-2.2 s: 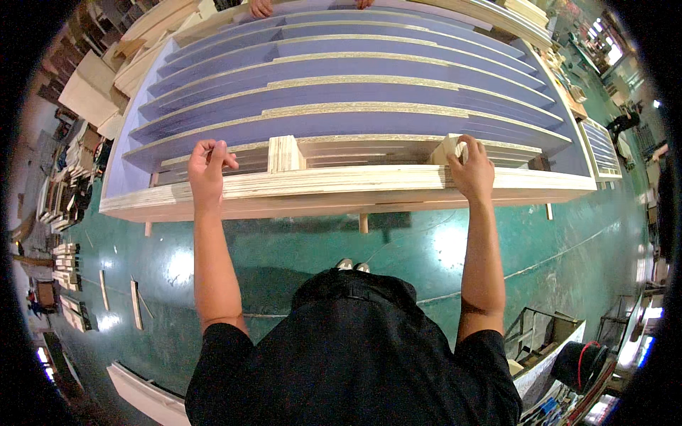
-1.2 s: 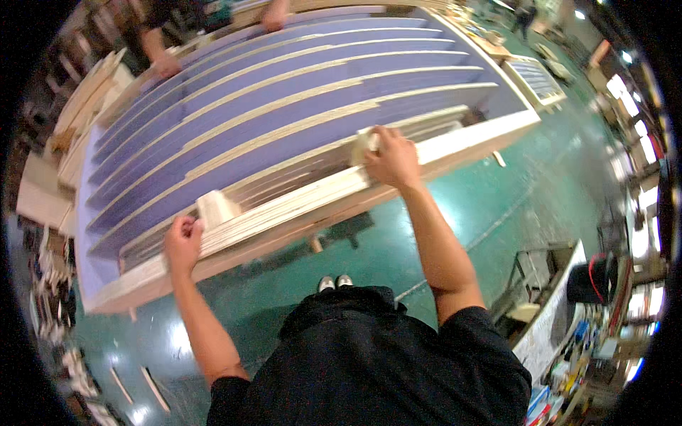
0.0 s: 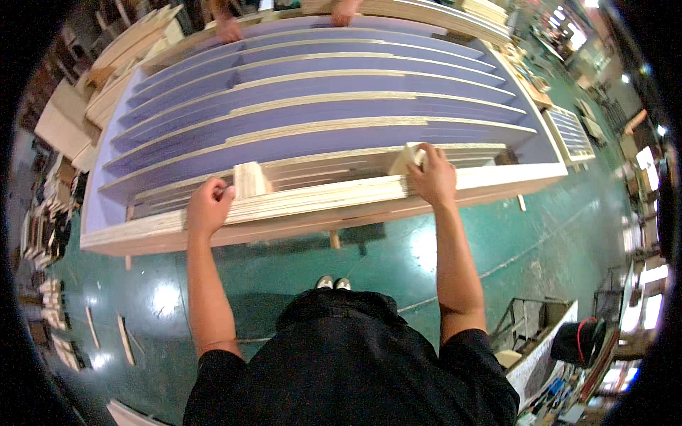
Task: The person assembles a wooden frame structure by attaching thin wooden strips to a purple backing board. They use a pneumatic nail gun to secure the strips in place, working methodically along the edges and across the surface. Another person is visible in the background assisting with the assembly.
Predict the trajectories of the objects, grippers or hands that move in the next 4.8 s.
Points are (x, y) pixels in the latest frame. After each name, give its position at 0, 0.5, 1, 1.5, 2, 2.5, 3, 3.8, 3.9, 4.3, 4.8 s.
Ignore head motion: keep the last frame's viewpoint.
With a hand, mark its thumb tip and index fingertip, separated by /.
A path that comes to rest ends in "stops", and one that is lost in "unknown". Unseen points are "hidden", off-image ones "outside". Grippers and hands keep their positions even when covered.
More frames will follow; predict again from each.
long purple-faced wooden strip: hidden hidden hidden (431, 2) (460, 73) (379, 69) (341, 130) (337, 144) (337, 143) (344, 142) (352, 144)
left hand: (231, 190)/(223, 188) (251, 184)/(243, 180) (245, 178)/(236, 178) (244, 178)/(237, 179) (252, 178)/(242, 178) (291, 144)/(279, 125) (321, 148)/(315, 139) (299, 159)/(297, 147) (300, 160)/(298, 147) (308, 157)/(306, 145) (312, 164)/(310, 141)
right hand: (411, 164)/(421, 148) (428, 167)/(438, 150) (423, 164)/(434, 151) (428, 166)/(437, 151) (477, 92)/(477, 70) (471, 114)/(470, 99) (391, 141)/(389, 131) (378, 154)/(377, 144) (379, 153)/(378, 145) (383, 154)/(382, 142) (399, 163)/(402, 144)

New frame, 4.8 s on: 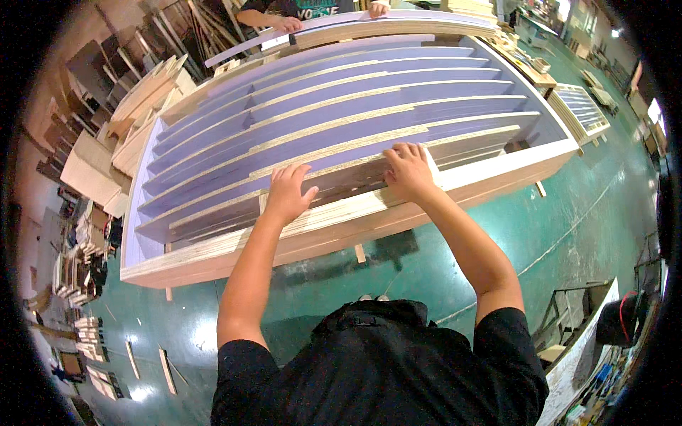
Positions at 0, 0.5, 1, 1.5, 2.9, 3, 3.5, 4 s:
long purple-faced wooden strip: (346, 165) (362, 203) stops
long purple-faced wooden strip: (330, 19) (330, 19) (307, 103) (333, 128) (344, 146) (346, 146) (361, 144) (376, 141)
left hand: (313, 190)/(307, 170) (297, 196)/(288, 174) (268, 122)/(268, 94) (274, 159)/(271, 145) (266, 180)/(264, 166) (268, 181)/(268, 165) stops
right hand: (389, 171)/(386, 153) (391, 146)/(389, 122) (400, 93)/(394, 75) (414, 119)/(409, 111) (408, 137)/(398, 125) (409, 137)/(399, 126) (460, 124)/(445, 113) (489, 118)/(480, 113)

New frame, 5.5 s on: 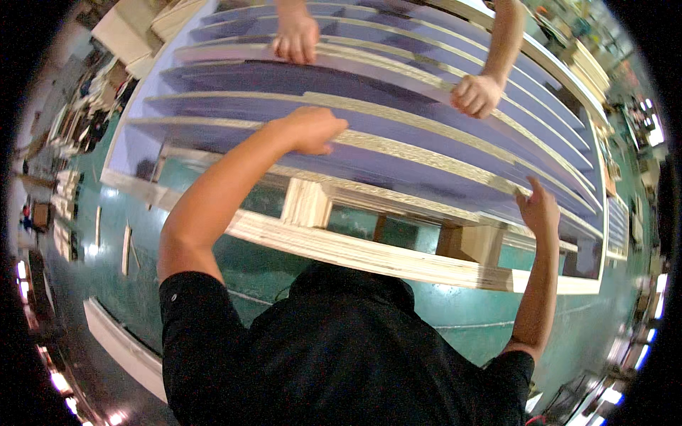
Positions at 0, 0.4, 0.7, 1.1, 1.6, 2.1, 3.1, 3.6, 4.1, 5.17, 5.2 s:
long purple-faced wooden strip: (394, 72) (419, 106) (427, 120) (440, 123) (437, 123) (432, 121) (442, 122) (442, 122) (433, 120) (423, 121) (423, 121)
long purple-faced wooden strip: hidden hidden hidden hidden hidden hidden (554, 69) (554, 69) (554, 69) (425, 78) (431, 80)
left hand: (331, 151)/(335, 132) (372, 101)/(380, 75) (362, 104)/(372, 87) (358, 111)/(365, 94) (360, 117)/(370, 97) (358, 114)/(366, 100) (337, 109)/(353, 86) (310, 105)/(317, 83) (315, 107)/(319, 87) (388, 89)/(391, 81) (393, 87)/(394, 81)
right hand: (521, 197)/(531, 174) (517, 156)/(517, 134) (514, 160)/(513, 145) (510, 163)/(511, 150) (549, 178)/(566, 177) (524, 170)/(544, 163) (498, 158)/(508, 146) (496, 155)/(505, 145) (501, 158)/(506, 146) (533, 144)/(545, 136) (536, 149)/(548, 138)

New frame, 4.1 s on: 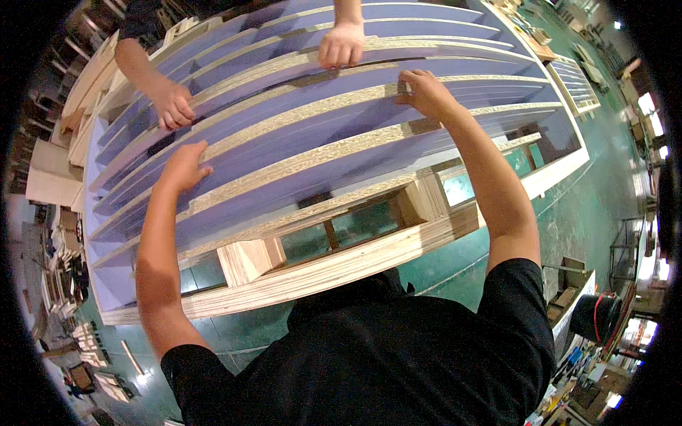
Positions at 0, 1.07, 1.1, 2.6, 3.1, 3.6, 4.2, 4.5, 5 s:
long purple-faced wooden strip: (272, 72) (298, 75) (303, 73) (321, 70) (306, 79) (298, 77) (282, 85) (279, 86) (248, 95)
left hand: (208, 171)/(201, 151) (262, 107)/(261, 98) (266, 103)/(264, 96) (236, 117)/(238, 94) (272, 107)/(271, 99) (236, 122)/(236, 99) (192, 144)/(184, 128) (199, 139)/(192, 124) (196, 131)/(196, 103)
right hand: (402, 96)/(400, 83) (433, 60)/(441, 44) (438, 62)/(444, 44) (435, 64)/(429, 43) (432, 68)/(430, 47) (371, 76)/(372, 66) (355, 78)/(352, 62) (361, 70)/(358, 60) (521, 219)/(524, 213)

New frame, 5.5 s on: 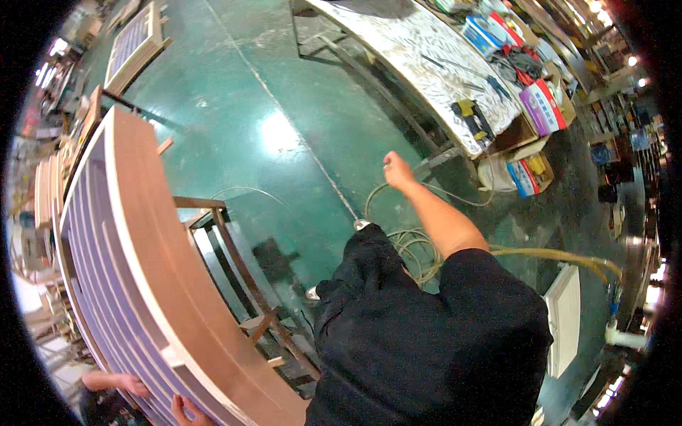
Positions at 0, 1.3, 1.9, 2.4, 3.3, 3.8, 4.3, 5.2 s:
yellow pneumatic nail gun: (471, 117) (294, 257) (237, 418) (211, 413) outside outside outside outside
left hand: (189, 399)/(179, 394) (328, 331)/(324, 326) (318, 365)/(316, 361) outside (240, 419)/(226, 423) outside outside outside
right hand: (387, 165)/(387, 160) (316, 275)/(313, 266) (258, 425)/(249, 414) (234, 409)/(223, 395) (228, 419)/(227, 413) outside/(232, 425) outside/(230, 414) outside/(234, 417)

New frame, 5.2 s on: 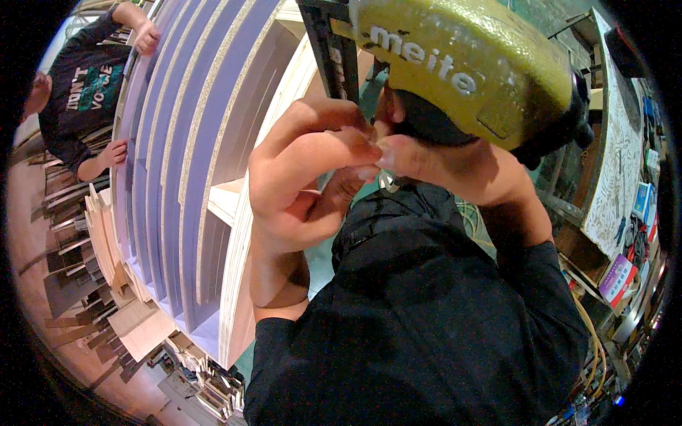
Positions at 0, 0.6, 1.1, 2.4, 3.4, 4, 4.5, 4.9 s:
yellow pneumatic nail gun: (442, 77) (448, 89) (436, 94) (546, 163) (602, 247) (604, 249) (602, 241) (597, 234)
left hand: (372, 168)/(370, 153) (367, 171)/(372, 165) (361, 175)/(371, 168) (483, 163)/(483, 157) (528, 242)/(538, 230) (532, 243)/(536, 232) (531, 242)/(532, 227) (525, 231)/(522, 218)
right hand: (379, 162)/(376, 121) (379, 167)/(383, 122) (376, 162)/(387, 137) (493, 179)/(506, 156) (543, 244)/(560, 226) (548, 240)/(553, 232) (538, 231)/(549, 224) (525, 222)/(541, 219)

